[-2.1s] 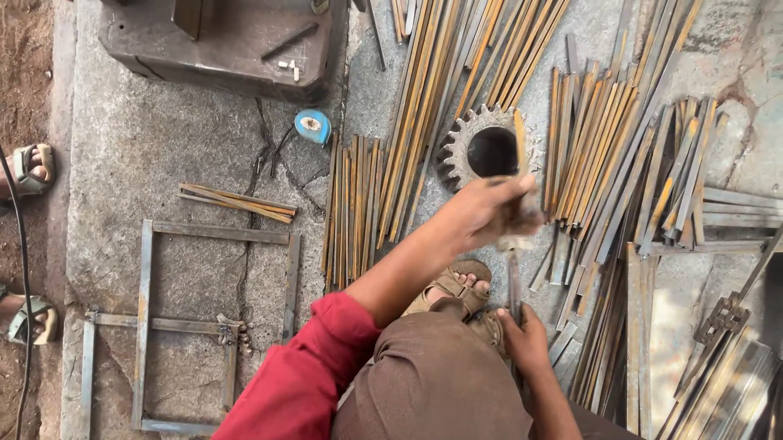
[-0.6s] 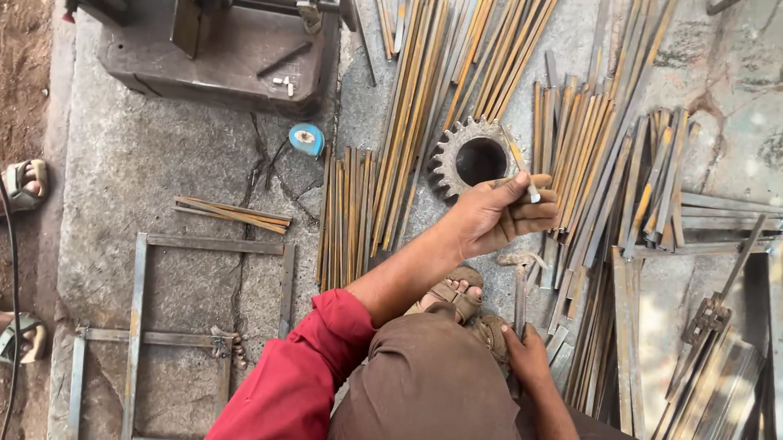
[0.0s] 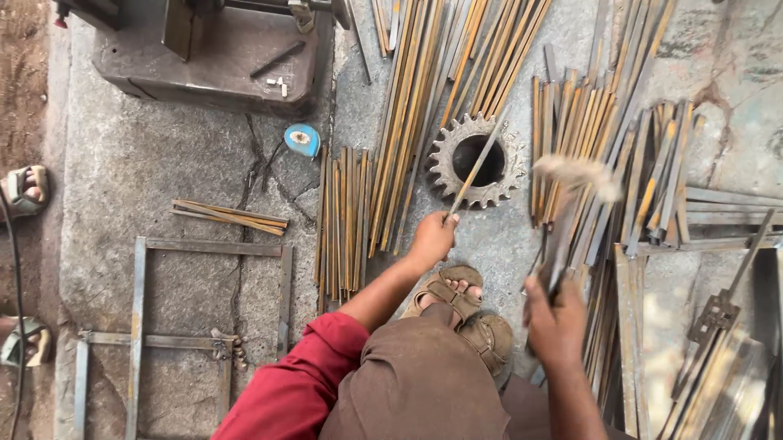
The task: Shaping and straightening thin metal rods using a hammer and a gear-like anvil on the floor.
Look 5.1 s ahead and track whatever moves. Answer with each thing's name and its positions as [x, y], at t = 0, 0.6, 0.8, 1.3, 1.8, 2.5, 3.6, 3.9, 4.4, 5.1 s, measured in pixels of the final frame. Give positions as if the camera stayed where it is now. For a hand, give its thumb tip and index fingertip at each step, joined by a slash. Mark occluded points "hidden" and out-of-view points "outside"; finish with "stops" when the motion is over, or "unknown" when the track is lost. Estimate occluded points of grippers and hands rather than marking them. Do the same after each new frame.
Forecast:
claw hammer: [560, 232] [517, 256] [512, 292] [514, 309] [514, 309] [520, 295] [517, 308] [577, 219] [558, 230] [529, 198]
thin rusty metal rod: [478, 165] [461, 172] [474, 181] [507, 183] [518, 157] [515, 151] [475, 172] [477, 153] [495, 145] [472, 196]
left hand: [458, 219]/[456, 225] [444, 230]/[445, 227] [468, 243]/[473, 238] [482, 245]/[484, 233] [513, 176]/[522, 180] [512, 165]/[524, 165] [455, 205]/[433, 198] [463, 178]/[429, 180] [451, 195]/[424, 189] [435, 241]/[425, 244]
right hand: [529, 284]/[532, 282] [505, 300]/[509, 301] [509, 315]/[528, 299] [492, 189]/[499, 192] [525, 263]/[530, 268] [515, 307]/[531, 306] [506, 330]/[505, 322] [529, 257]/[544, 252] [528, 267]/[540, 263] [517, 232]/[534, 230]

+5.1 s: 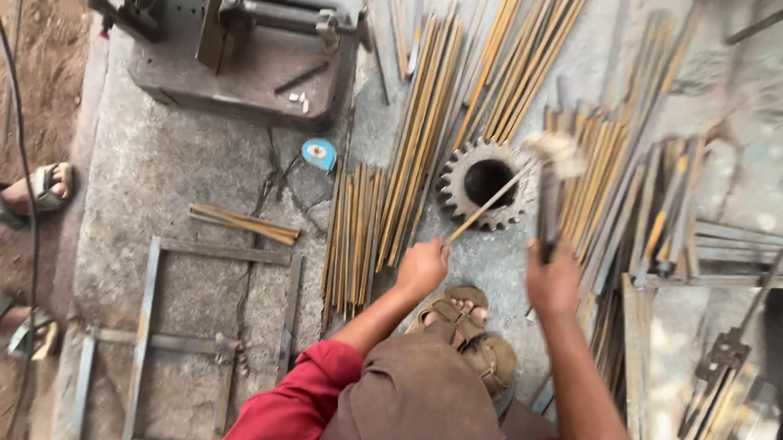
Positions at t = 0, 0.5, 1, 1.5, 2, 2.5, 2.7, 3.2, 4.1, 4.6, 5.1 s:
claw hammer: [548, 208] [545, 219] [518, 314] [525, 314] [527, 315] [547, 292] [610, 232] [548, 269] [526, 338] [534, 323] [547, 299]
thin rusty metal rod: [487, 205] [469, 196] [498, 185] [523, 173] [520, 172] [493, 176] [484, 181] [488, 180] [496, 202] [523, 170] [486, 172]
left hand: [449, 248]/[438, 252] [435, 261]/[422, 265] [492, 219]/[508, 220] [521, 184]/[542, 191] [521, 180]/[530, 196] [488, 228]/[489, 234] [466, 231]/[469, 244] [470, 233]/[475, 237] [494, 252]/[500, 255] [521, 185]/[543, 186] [464, 223]/[454, 221]
right hand: [531, 243]/[549, 241] [521, 256]/[532, 255] [504, 335]/[514, 339] [509, 335]/[516, 339] [511, 336]/[518, 340] [528, 320]/[531, 326] [559, 267]/[570, 269] [529, 311]/[533, 315] [494, 205]/[485, 208] [527, 333]/[547, 328] [533, 320]/[535, 312]

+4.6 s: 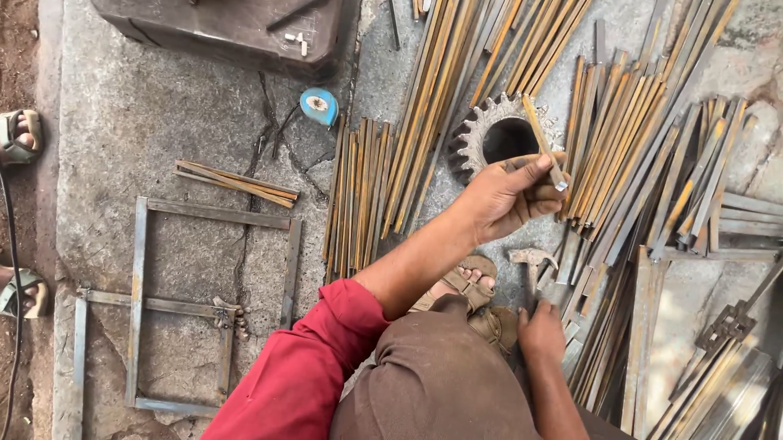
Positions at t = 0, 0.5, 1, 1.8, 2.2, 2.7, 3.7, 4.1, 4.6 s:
claw hammer: [532, 299] [553, 281] [616, 149] [565, 138] [582, 132] [536, 300] [530, 301] [529, 306] [563, 246]
thin rusty metal rod: [543, 142] [496, 141] [495, 160] [490, 176] [490, 177] [541, 156] [550, 150] [481, 177] [525, 112]
left hand: [539, 159]/[562, 161] [469, 195]/[458, 193] [463, 213]/[450, 213] [456, 220]/[457, 240] [457, 225]/[459, 243] [536, 189]/[557, 199] [546, 167]/[572, 158] [451, 247]/[451, 238] [478, 177]/[461, 167]
right hand: [523, 308]/[543, 303] [536, 299]/[537, 291] [560, 194]/[577, 189] [575, 163]/[590, 127] [584, 171]/[591, 160] [532, 313]/[545, 292] [520, 314]/[541, 298] [509, 319]/[513, 304] [529, 289]/[541, 274]

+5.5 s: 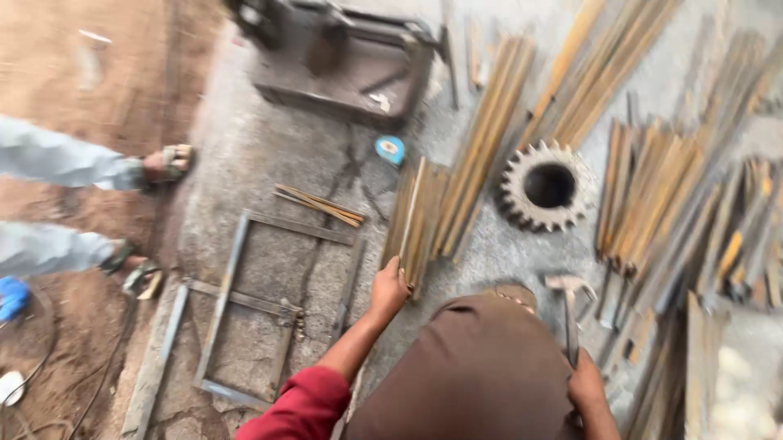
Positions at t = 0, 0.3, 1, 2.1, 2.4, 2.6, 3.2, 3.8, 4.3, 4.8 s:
claw hammer: [571, 336] hidden hidden [560, 326] [560, 326] [560, 326] [564, 333] [569, 340] [629, 290] [701, 230]
thin rusty metal rod: hidden hidden hidden hidden hidden hidden [552, 198] [605, 177] [560, 167] [542, 189]
left hand: [403, 266]/[401, 257] [477, 316]/[475, 312] [518, 301]/[517, 288] outside/[373, 387] outside/[360, 401] outside/[371, 402] [517, 248]/[515, 247] [601, 192]/[614, 199] [517, 221]/[498, 218] [511, 235]/[489, 233]
right hand: [565, 355]/[569, 351] [560, 363]/[565, 351] [554, 382]/[568, 362] [653, 270]/[660, 270] [637, 219]/[647, 220] [630, 219]/[641, 220] [543, 230]/[540, 222] [565, 357]/[583, 358] [594, 337]/[593, 327] [636, 256]/[650, 258]

